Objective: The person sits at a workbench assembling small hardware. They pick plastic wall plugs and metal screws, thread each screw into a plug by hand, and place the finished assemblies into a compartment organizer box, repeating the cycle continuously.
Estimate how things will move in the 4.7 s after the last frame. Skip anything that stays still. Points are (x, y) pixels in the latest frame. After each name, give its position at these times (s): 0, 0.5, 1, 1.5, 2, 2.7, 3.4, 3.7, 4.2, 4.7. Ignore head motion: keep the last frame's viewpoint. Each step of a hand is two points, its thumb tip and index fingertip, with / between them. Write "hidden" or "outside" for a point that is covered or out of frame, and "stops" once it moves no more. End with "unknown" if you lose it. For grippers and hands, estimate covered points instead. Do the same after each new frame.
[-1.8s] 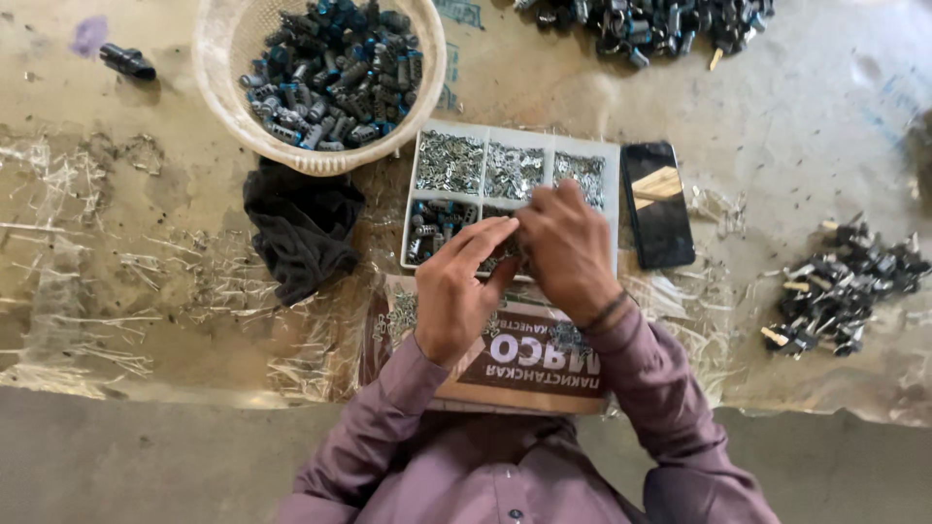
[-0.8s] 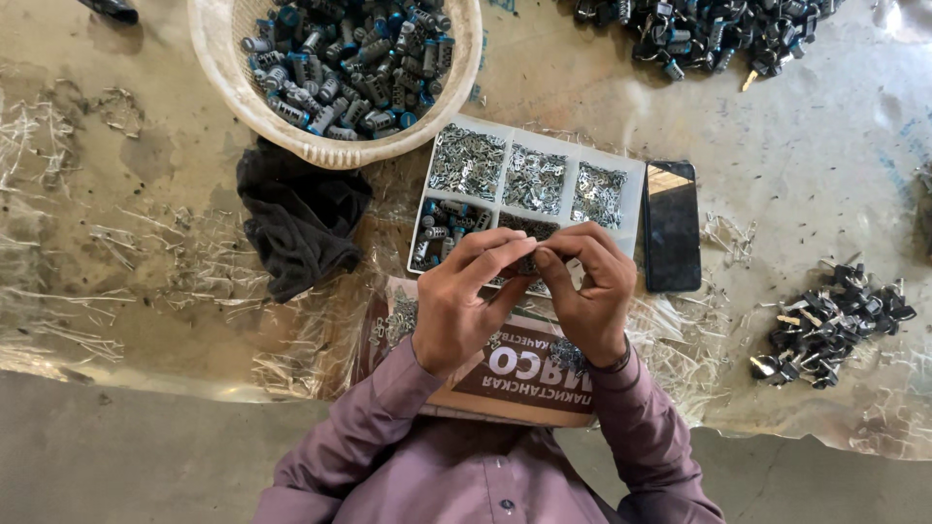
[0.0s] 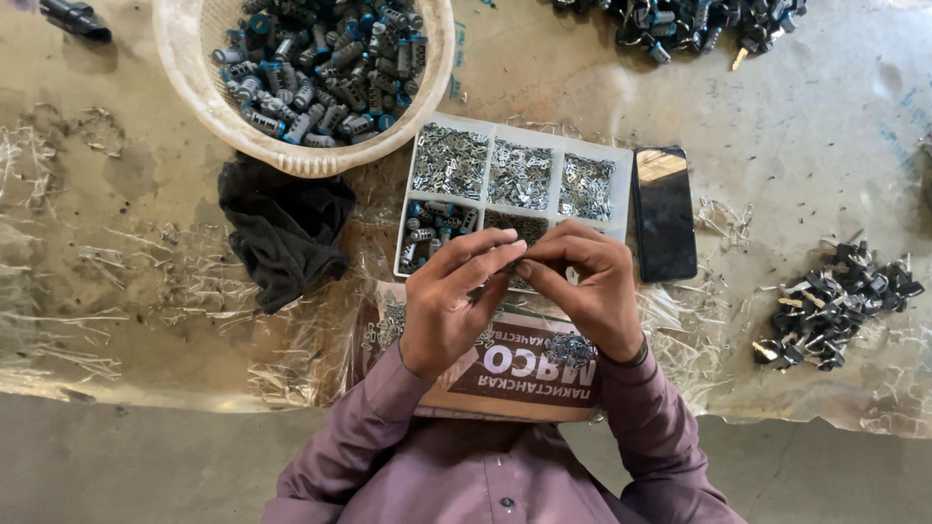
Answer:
grey lock cylinder with blue cap: (513, 268) (496, 272) (497, 252) (496, 254) (501, 255) (504, 261) (505, 263) (506, 266) (505, 263) (498, 246)
left hand: (506, 273)/(521, 243) (492, 289)/(495, 253) (502, 271)/(492, 234) (497, 274)/(491, 235) (505, 273)/(495, 234) (507, 275)/(503, 242) (510, 278)/(501, 243) (508, 279)/(508, 245) (509, 279)/(500, 244) (502, 264)/(499, 224)
right hand: (526, 269)/(526, 258) (512, 261)/(523, 248) (504, 237)/(511, 230) (515, 250)/(515, 254) (515, 244)/(522, 260) (513, 266)/(519, 258) (523, 266)/(523, 260) (522, 269)/(524, 262) (524, 264)/(523, 262) (518, 238)/(529, 223)

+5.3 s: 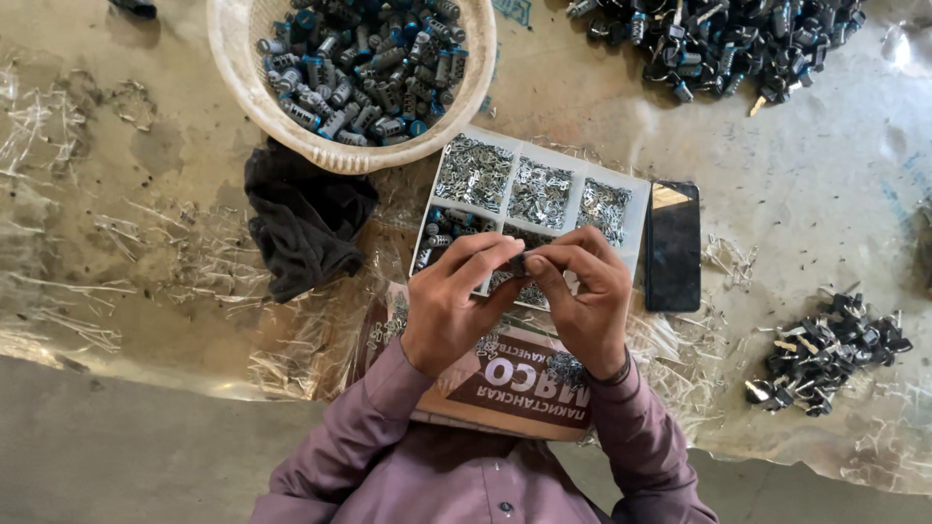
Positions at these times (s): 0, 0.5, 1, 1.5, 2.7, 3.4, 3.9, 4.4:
grey lock cylinder with blue cap: (518, 263) (518, 267) (513, 262) (511, 262) (514, 269) (511, 269) (515, 278) (493, 307)
left hand: (521, 279)/(516, 243) (519, 283)/(519, 247) (518, 277)/(512, 243) (515, 279)/(508, 241) (517, 282)/(512, 248) (513, 283)/(507, 248) (518, 288)/(511, 259) (500, 322)/(486, 285)
right hand: (532, 260)/(535, 255) (537, 266)/(538, 259) (532, 258)/(544, 239) (550, 256)/(551, 244) (531, 254)/(535, 246) (535, 275)/(541, 260) (539, 282)/(549, 261) (738, 326)/(759, 310)

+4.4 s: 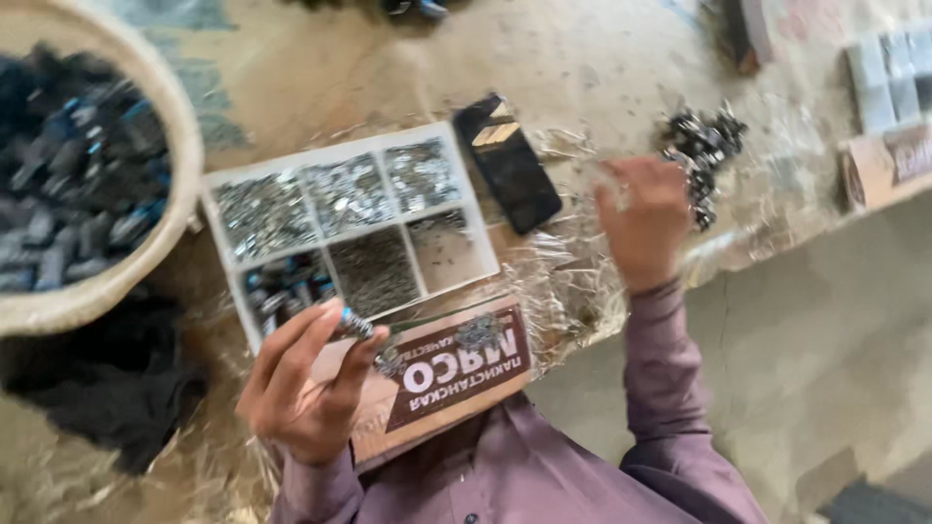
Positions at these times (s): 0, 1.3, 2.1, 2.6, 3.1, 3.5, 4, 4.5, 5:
grey lock cylinder with blue cap: (357, 325) (340, 309) (376, 348) (527, 415) (414, 414) (466, 410) (473, 418) (489, 427) (474, 426)
left hand: (375, 331)/(333, 310) (363, 311)/(316, 292) (400, 355)/(358, 337) (530, 423)/(522, 404) (432, 422)/(399, 404) (478, 419)/(461, 397) (482, 426)/(469, 404) (489, 443)/(487, 411) (475, 443)/(467, 411)
right hand: (600, 190)/(606, 168) (643, 158)/(653, 152) (562, 276)/(556, 266) (546, 397)/(540, 390) (477, 426)/(495, 358) (506, 411)/(495, 405) (494, 410)/(499, 396) (514, 420)/(529, 415) (486, 411)/(487, 411)

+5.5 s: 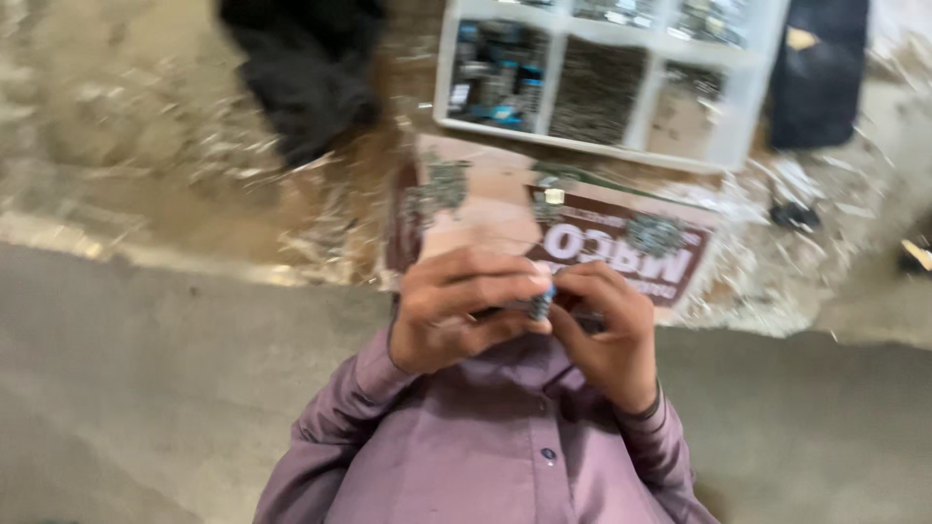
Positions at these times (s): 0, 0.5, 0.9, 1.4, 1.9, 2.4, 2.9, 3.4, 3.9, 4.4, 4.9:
grey lock cylinder with blue cap: (542, 301) (391, 269) (530, 313) (587, 315) (587, 307) (586, 288) (597, 302) (598, 310) (602, 312) (592, 299) (473, 260)
left hand: (535, 323)/(533, 281) (409, 287)/(368, 250) (538, 336)/(530, 290) (579, 336)/(589, 293) (584, 331)/(594, 291) (584, 317)/(592, 266) (591, 331)/(600, 283) (594, 338)/(605, 289) (588, 336)/(605, 288) (578, 322)/(598, 278) (476, 290)/(455, 242)
right hand: (547, 306)/(554, 281) (469, 297)/(479, 234) (566, 329)/(574, 307) (592, 318)/(602, 310) (615, 305)/(643, 301) (576, 333)/(625, 285) (583, 329)/(645, 291) (600, 336)/(617, 321) (609, 324)/(636, 329) (609, 314)/(608, 306) (490, 300)/(485, 279)

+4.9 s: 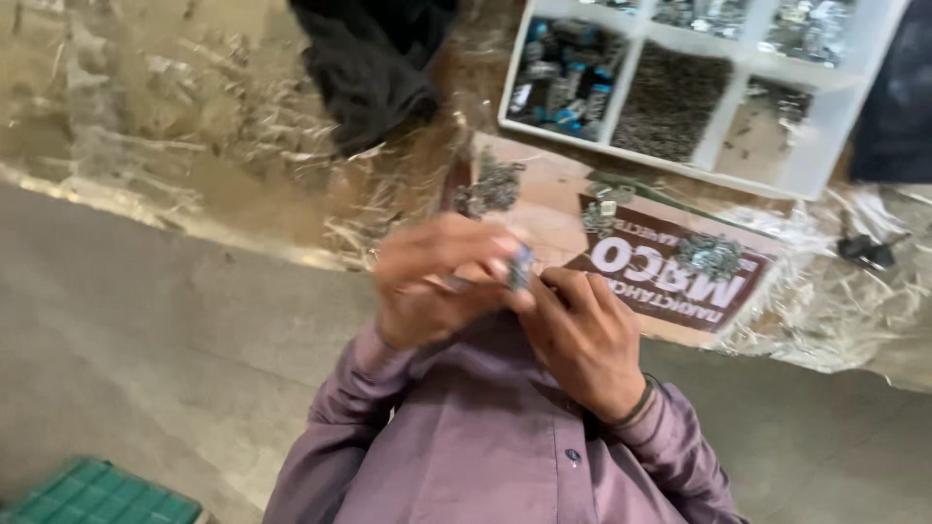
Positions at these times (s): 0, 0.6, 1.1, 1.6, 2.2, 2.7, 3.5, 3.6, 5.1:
grey lock cylinder with blue cap: (520, 269) (458, 261) (569, 320) (591, 319) (537, 286) (453, 246) (607, 296) (611, 302) (560, 252)
left hand: (519, 299)/(505, 250) (468, 285)/(441, 241) (567, 345)/(568, 298) (586, 345)/(592, 294) (540, 312)/(529, 261) (469, 269)/(437, 227) (597, 312)/(605, 270) (600, 317)/(610, 275) (565, 277)/(554, 229)
right hand: (527, 307)/(526, 285) (524, 306)/(544, 253) (614, 309)/(639, 311) (598, 326)/(620, 322) (549, 312)/(556, 286) (523, 309)/(503, 279) (625, 321)/(639, 317) (620, 316)/(639, 313) (565, 303)/(602, 254)

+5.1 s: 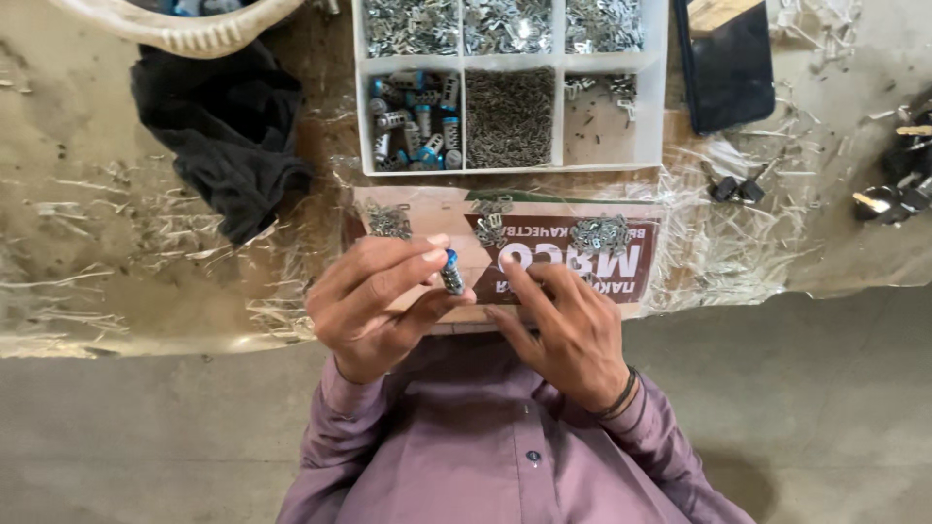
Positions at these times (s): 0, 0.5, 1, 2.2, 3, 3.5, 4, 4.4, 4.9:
grey lock cylinder with blue cap: (451, 272) (487, 289) (531, 303) (519, 260) (580, 244) (552, 241) (547, 263) (593, 71) hidden
pair of black-headed keys: (737, 189) (737, 189) (737, 189) (738, 189) (615, 249) (615, 250) (583, 267) (630, 98) hidden
left hand: (468, 292)/(435, 254) (494, 310)/(476, 270) (534, 323)/(523, 282) (504, 273)/(510, 250) (557, 252)/(567, 231) (538, 250)/(549, 233) (543, 283)/(539, 258) (454, 308)/(439, 254) (488, 272)/(477, 247)
right hand: (495, 312)/(509, 258) (540, 352)/(532, 341) (552, 312)/(561, 301) (703, 222)/(736, 192) (595, 258)/(611, 240) (601, 256)/(613, 234) (564, 268)/(563, 248) (631, 129)/(640, 94) (840, 158)/outside

